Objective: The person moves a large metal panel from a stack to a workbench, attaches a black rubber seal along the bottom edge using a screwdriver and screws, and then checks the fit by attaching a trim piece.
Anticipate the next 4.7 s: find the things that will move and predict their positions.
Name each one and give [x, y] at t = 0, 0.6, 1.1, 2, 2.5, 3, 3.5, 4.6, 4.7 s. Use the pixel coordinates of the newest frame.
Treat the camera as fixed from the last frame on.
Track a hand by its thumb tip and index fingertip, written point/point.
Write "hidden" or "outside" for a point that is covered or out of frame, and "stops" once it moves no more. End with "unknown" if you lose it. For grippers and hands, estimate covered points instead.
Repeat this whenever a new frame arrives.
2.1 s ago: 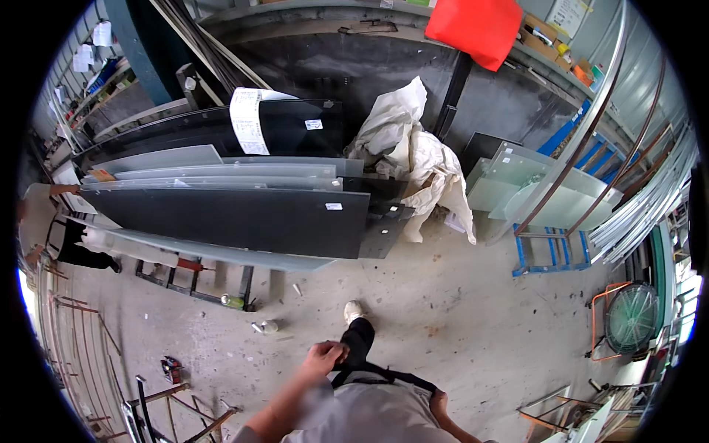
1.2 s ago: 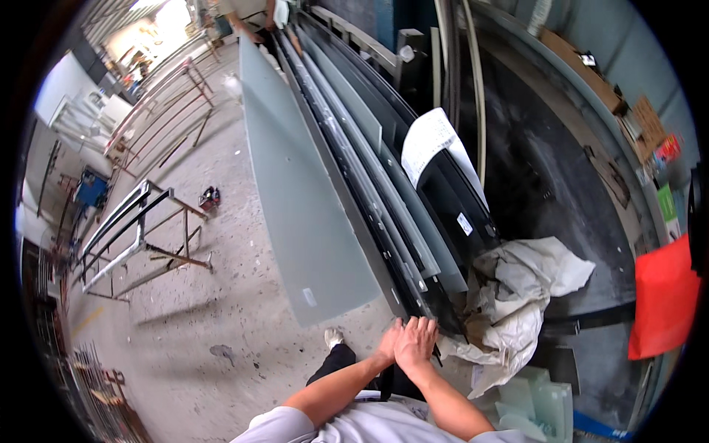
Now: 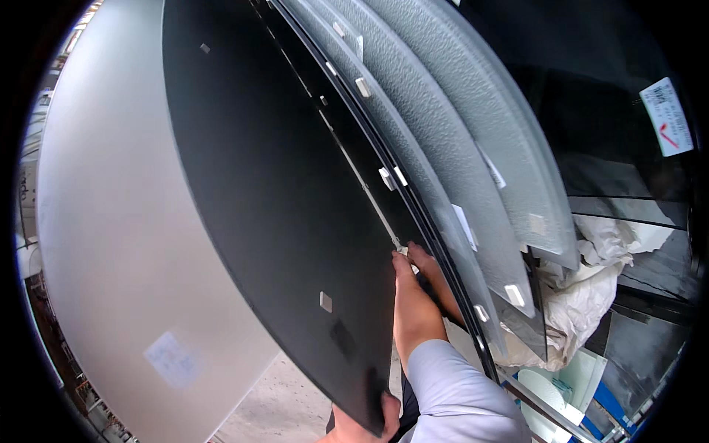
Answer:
large dark gray panel: [282, 144] [247, 93] [244, 68] hidden hidden hidden hidden hidden hidden
left hand: [378, 394]/[383, 386] [388, 395]/[390, 400] [405, 425]/[407, 417] unknown
right hand: [417, 242]/[408, 245] [412, 244]/[405, 246] [416, 254]/[408, 255] [396, 323]/[387, 317] [365, 344]/[351, 341] unknown

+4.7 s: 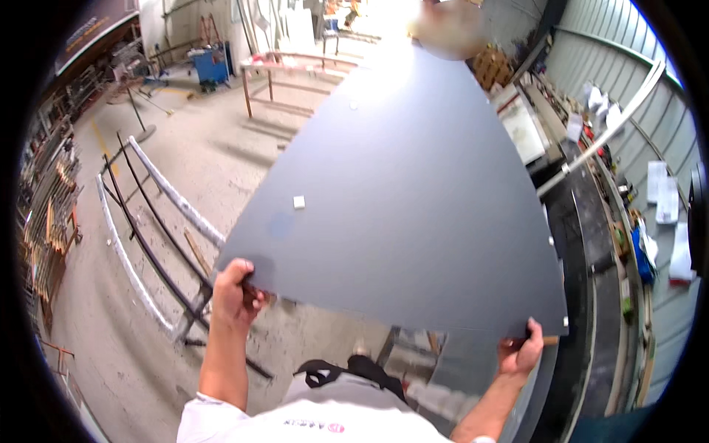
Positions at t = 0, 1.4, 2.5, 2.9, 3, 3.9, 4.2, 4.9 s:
large dark gray panel: [404, 172] [334, 94] [332, 86] [344, 90] [346, 93] [338, 80] stops
left hand: [248, 266]/[256, 269] [333, 163]/[336, 162] [395, 130]/[394, 131] [412, 121]/[413, 123] [413, 121]/[413, 123] [406, 109]/[408, 112] [400, 106]/[398, 107] [401, 101]/[400, 100]
right hand: [532, 319]/[527, 318] [432, 139]/[424, 141] [423, 96]/[420, 100] [425, 92]/[421, 95] [424, 93]/[421, 96] [427, 86]/[428, 87] [418, 81]/[418, 81] [405, 81]/[405, 80]

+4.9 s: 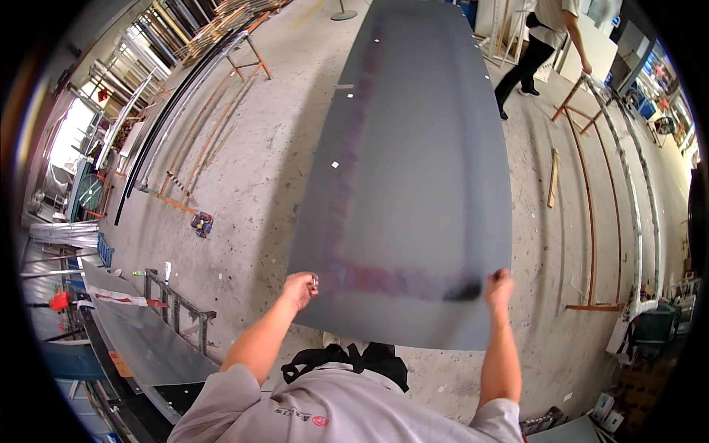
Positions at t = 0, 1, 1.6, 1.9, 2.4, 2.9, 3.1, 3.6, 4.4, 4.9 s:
bunch of small white spacer pads: [314, 281] [181, 283] [201, 211] [218, 163] [227, 118] [299, 54] [318, 47] [345, 48] [313, 32] [311, 27]
left hand: [307, 285]/[309, 284] [185, 274]/[182, 283] [206, 203]/[206, 207] [220, 158]/[220, 160] [231, 113]/[231, 115] [305, 51]/[303, 54] [326, 44]/[326, 48] [351, 48]/[349, 47] [317, 33]/[317, 33] [314, 26]/[313, 27]
right hand: [481, 277]/[485, 276] [339, 191]/[348, 187] [354, 183]/[358, 181] [349, 124]/[354, 124] [352, 111]/[358, 111] [376, 57]/[381, 57] [374, 56]/[376, 56] [342, 69]/[345, 69] [346, 65]/[349, 66] [361, 49]/[361, 49]

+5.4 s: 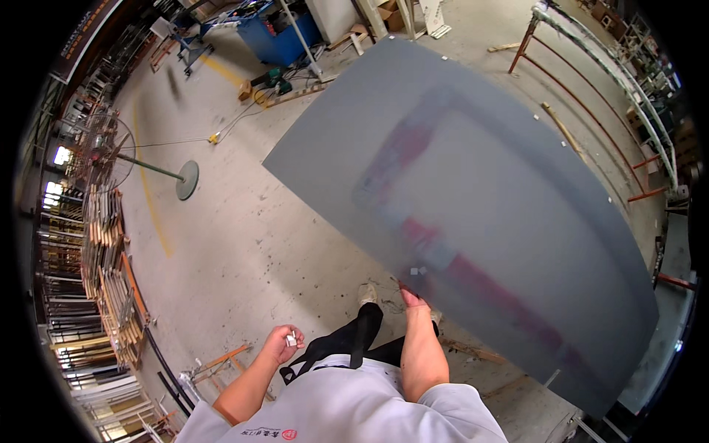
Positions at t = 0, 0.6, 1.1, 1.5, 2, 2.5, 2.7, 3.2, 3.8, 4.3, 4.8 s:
bunch of small white spacer pads: [291, 339] [271, 294] [279, 206] [291, 131] [263, 46] [296, 30] [310, 10] outside outside [533, 16] [585, 60]
left hand: [291, 334]/[295, 335] [272, 288]/[274, 288] [281, 203]/[285, 205] [292, 126]/[293, 130] [276, 45]/[276, 45] [308, 25]/[299, 26] [321, 7]/[313, 7] outside outside [543, 23]/[537, 17] [592, 69]/[587, 62]
right hand: [430, 268]/[424, 263] [444, 288]/[441, 281] [421, 315]/[426, 313] [375, 238]/[377, 231] [263, 40]/[261, 36] [367, 28]/[371, 29] [399, 52]/[404, 55] [451, 85]/[454, 89] [517, 109]/[520, 115] [546, 149]/[547, 156] [594, 194]/[594, 203]

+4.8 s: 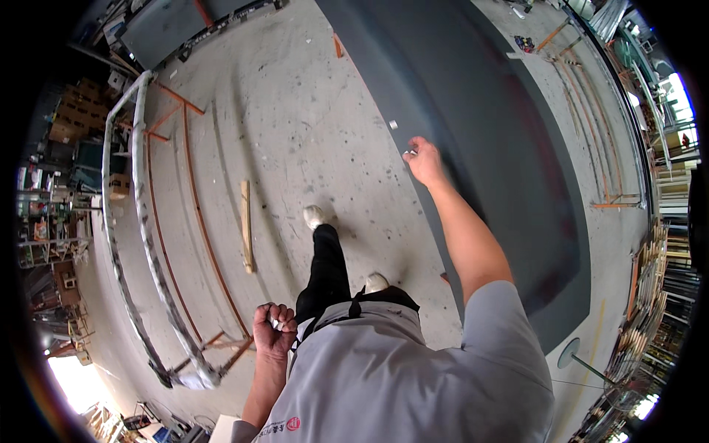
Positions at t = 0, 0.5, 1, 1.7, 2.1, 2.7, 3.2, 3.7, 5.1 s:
bunch of small white spacer pads: [277, 323] [217, 179] [261, 154] [340, 118] [307, 320] [311, 424] outside outside hidden
left hand: [265, 304]/[271, 319] [218, 159]/[217, 171] [287, 76]/[292, 80] [364, 113]/[354, 117] [309, 322]/[314, 333] [302, 429]/[310, 438] outside [372, 430]/[371, 424] [476, 411]/[474, 407]
right hand: [406, 153]/[411, 145] [387, 132]/[391, 133] [279, 76]/[285, 66] [353, 127]/[357, 123] [331, 341]/[340, 321] [308, 427]/[319, 429] outside outside [429, 433]/[425, 432]

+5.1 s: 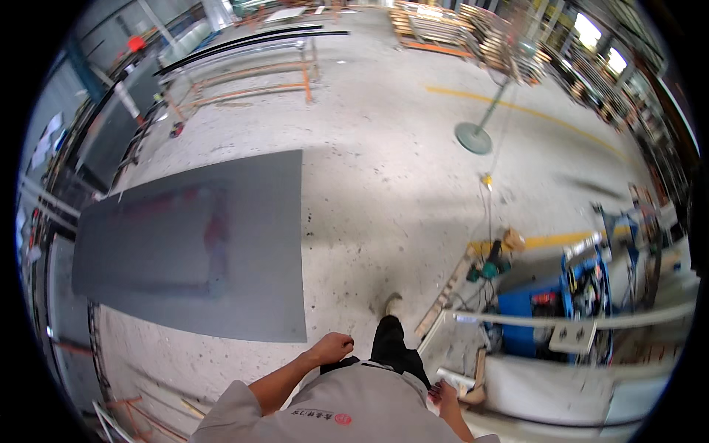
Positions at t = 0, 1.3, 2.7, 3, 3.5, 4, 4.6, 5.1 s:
long black trim strip: [244, 40] [244, 40] [216, 50] [212, 59] [197, 61] [187, 36] [132, 32] [104, 48]
left hand: [350, 346]/[351, 345] [320, 108]/[322, 112] [217, 82]/[221, 83] [213, 77]/[217, 80] [206, 71]/[209, 74] [198, 71]/[200, 74] [166, 94]/[168, 93] [149, 112]/[150, 110]
right hand: [441, 379]/[435, 384] [401, 146]/[402, 146] [220, 51]/[220, 49] [219, 57]/[220, 57] [217, 56]/[216, 55] [194, 33]/[193, 33] [129, 35]/[128, 37] [97, 56]/[96, 56]

